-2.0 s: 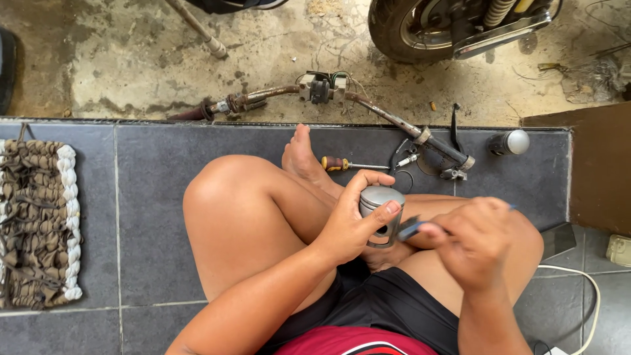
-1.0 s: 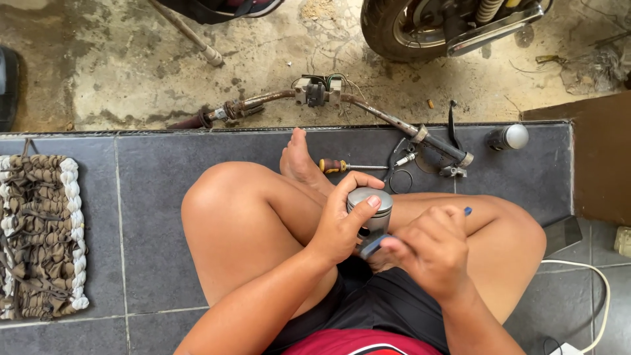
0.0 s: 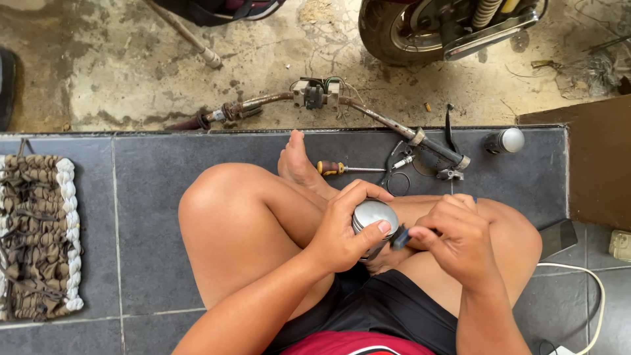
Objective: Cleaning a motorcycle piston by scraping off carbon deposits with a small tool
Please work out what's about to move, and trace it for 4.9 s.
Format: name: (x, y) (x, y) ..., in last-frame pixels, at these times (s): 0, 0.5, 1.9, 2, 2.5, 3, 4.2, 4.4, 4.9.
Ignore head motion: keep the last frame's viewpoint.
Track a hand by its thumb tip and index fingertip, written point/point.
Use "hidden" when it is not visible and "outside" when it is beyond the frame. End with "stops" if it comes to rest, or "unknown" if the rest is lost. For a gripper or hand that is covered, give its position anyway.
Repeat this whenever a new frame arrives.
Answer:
silver metal piston: (375, 225) (374, 228) (378, 232) (379, 233) (378, 231) (378, 231) (387, 225) stops
small blue-handled brush: (422, 226) (421, 224) (423, 230) (424, 222) (423, 225) (417, 241) (428, 230) (433, 227) (429, 225)
left hand: (390, 226)/(391, 198) (390, 227)/(393, 198) (394, 232)/(399, 202) (394, 234)/(400, 202) (394, 230)/(399, 203) (386, 224)/(399, 195) (402, 231)/(405, 183) (403, 232)/(404, 189) (388, 224)/(402, 189)
right hand: (406, 228)/(413, 237) (408, 226)/(415, 234) (408, 228)/(414, 235) (413, 221)/(418, 230) (409, 225)/(413, 233) (400, 235)/(406, 241) (409, 226)/(417, 236) (416, 221)/(423, 232) (416, 218)/(420, 231)

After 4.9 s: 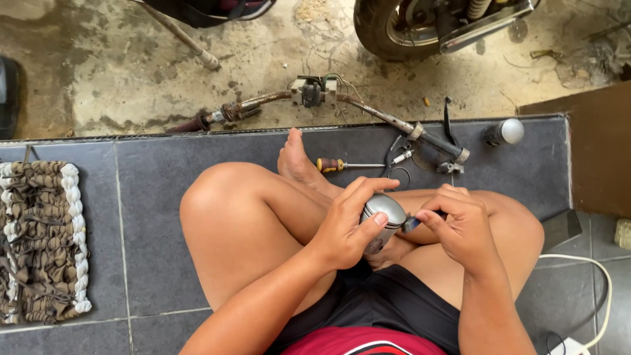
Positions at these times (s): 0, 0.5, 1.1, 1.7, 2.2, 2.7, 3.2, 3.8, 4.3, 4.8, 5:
silver metal piston: (382, 220) (391, 212) (391, 216) (391, 217) (387, 219) (379, 220) (377, 215) (375, 209) (374, 211) (374, 213) (377, 208)
small blue-handled brush: (428, 217) (427, 226) (423, 229) (425, 227) (428, 228) (426, 216) (418, 211) (408, 215) (414, 206) (413, 214) (409, 213)
left hand: (386, 215)/(399, 181) (397, 221)/(407, 179) (386, 221)/(408, 180) (384, 222)/(404, 182) (380, 211)/(401, 177) (369, 199)/(393, 175) (367, 197)/(387, 168) (371, 195)/(379, 164) (369, 201)/(369, 151) (365, 199)/(372, 153) (371, 198)/(373, 155)
right hand: (414, 210)/(419, 223) (412, 219)/(417, 230) (406, 228)/(413, 234) (410, 226)/(418, 229) (412, 223)/(420, 229) (414, 214)/(419, 218) (417, 212)/(409, 210) (403, 214)/(401, 216) (409, 210)/(408, 211) (407, 216)/(407, 218) (405, 216)/(406, 217)

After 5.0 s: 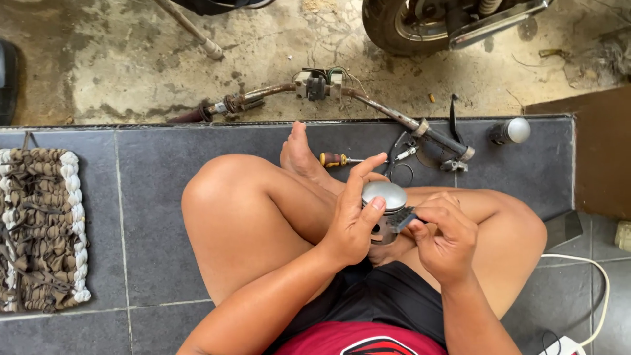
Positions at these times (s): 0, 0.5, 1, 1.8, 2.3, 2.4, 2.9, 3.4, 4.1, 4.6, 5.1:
silver metal piston: (384, 210) (383, 215) (383, 216) (387, 222) (385, 224) (384, 226) (387, 221) (383, 217) (379, 213) (380, 210) (373, 205)
small blue-handled brush: (415, 216) (425, 211) (422, 213) (423, 234) (425, 227) (425, 229) (427, 227) (430, 214) (414, 219) (431, 193) (408, 211)
left hand: (377, 200)/(381, 156) (385, 208)/(386, 161) (382, 207)/(384, 159) (389, 219)/(400, 169) (381, 210)/(402, 173) (380, 210)/(401, 174) (403, 238)/(396, 188) (386, 216)/(396, 169) (379, 197)/(394, 171) (370, 181)/(391, 166) (365, 174)/(379, 160)
right hand: (411, 219)/(412, 219) (418, 217)/(417, 217) (415, 218)/(413, 217) (416, 237)/(412, 232) (420, 232)/(416, 225) (418, 234)/(414, 228) (422, 229)/(416, 225) (422, 217)/(419, 213) (409, 220)/(407, 212) (418, 198)/(419, 195) (399, 215)/(397, 211)

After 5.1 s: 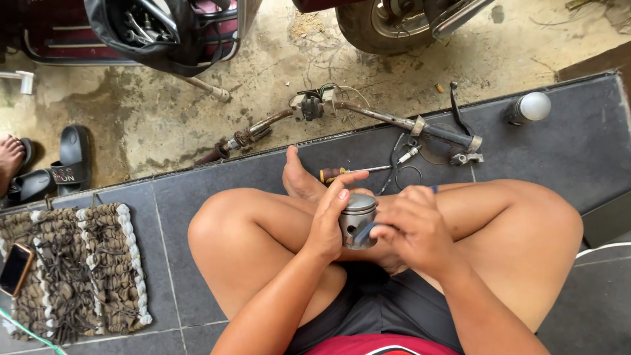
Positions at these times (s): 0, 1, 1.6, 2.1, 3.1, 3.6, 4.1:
small blue-handled brush: (386, 222) (409, 207) (409, 208) (400, 197) (389, 210) (393, 191) (395, 189)
left hand: (341, 190)/(361, 172) (363, 206)/(376, 182) (364, 217)/(374, 192) (338, 190)/(356, 167) (338, 193)/(354, 177) (342, 194)/(346, 163) (346, 196)/(341, 161)
right hand: (374, 228)/(378, 223) (390, 216)/(395, 217) (393, 215)/(399, 216) (393, 201)/(389, 202) (383, 207)/(385, 210) (387, 195)/(389, 198) (386, 194)/(389, 198)

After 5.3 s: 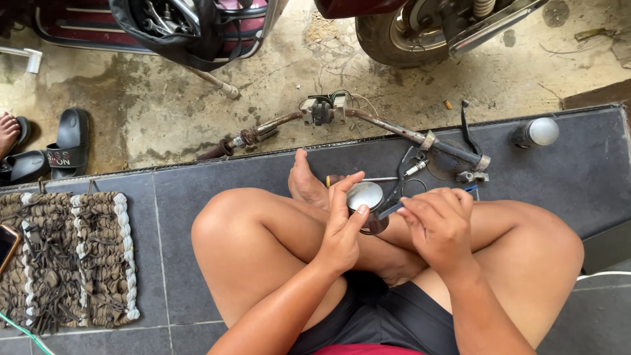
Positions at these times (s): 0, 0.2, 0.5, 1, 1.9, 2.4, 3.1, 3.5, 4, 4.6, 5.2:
silver metal piston: (367, 206) (366, 204) (368, 205) (360, 217) stops
small blue-handled brush: (408, 202) (408, 203) (412, 199) (389, 215) (393, 211) (386, 211) (392, 204) (390, 208) (384, 222) (394, 217) (389, 228)
left hand: (363, 206)/(359, 171) (368, 205)/(353, 166) (363, 204)/(352, 165) (355, 205)/(358, 176) (351, 202)/(354, 175) (353, 199)/(354, 173) (356, 198)/(357, 176) (356, 199)/(356, 177) (357, 197)/(348, 173) (343, 191)/(351, 169) (352, 199)/(355, 172)
right hand: (397, 208)/(398, 204) (397, 207)/(398, 203) (400, 205)/(402, 199) (388, 218)/(386, 216) (386, 215)/(386, 208) (383, 214)/(382, 209) (387, 210)/(388, 207) (387, 215)/(387, 211) (382, 222)/(381, 220) (380, 223)/(384, 221) (380, 227)/(382, 222)

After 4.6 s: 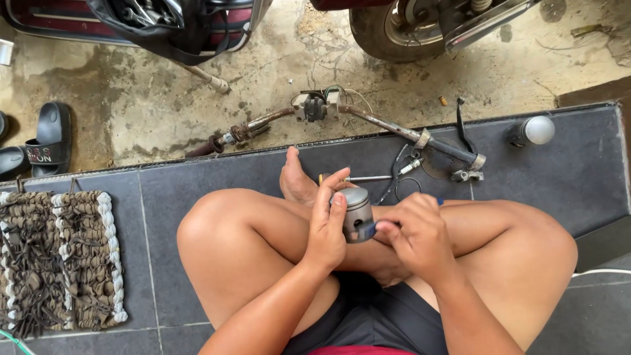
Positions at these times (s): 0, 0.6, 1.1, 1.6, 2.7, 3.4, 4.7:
silver metal piston: (355, 214) (351, 216) (351, 221) (351, 214) (326, 195) (347, 211) (331, 203)
small blue-handled brush: (388, 220) (383, 231) (386, 229) (396, 207) (389, 206) (373, 244) (368, 260)
left hand: (335, 193)/(344, 169) (346, 201)/(348, 173) (347, 204)/(350, 177) (342, 200)/(340, 171) (286, 173)/(296, 151) (329, 192)/(341, 178) (309, 183)/(330, 176)
right hand: (374, 226)/(378, 224) (374, 231)/(376, 225) (373, 232)/(379, 225) (382, 211)/(387, 209) (389, 208)/(381, 194) (365, 243)/(359, 232) (349, 252)/(346, 236)

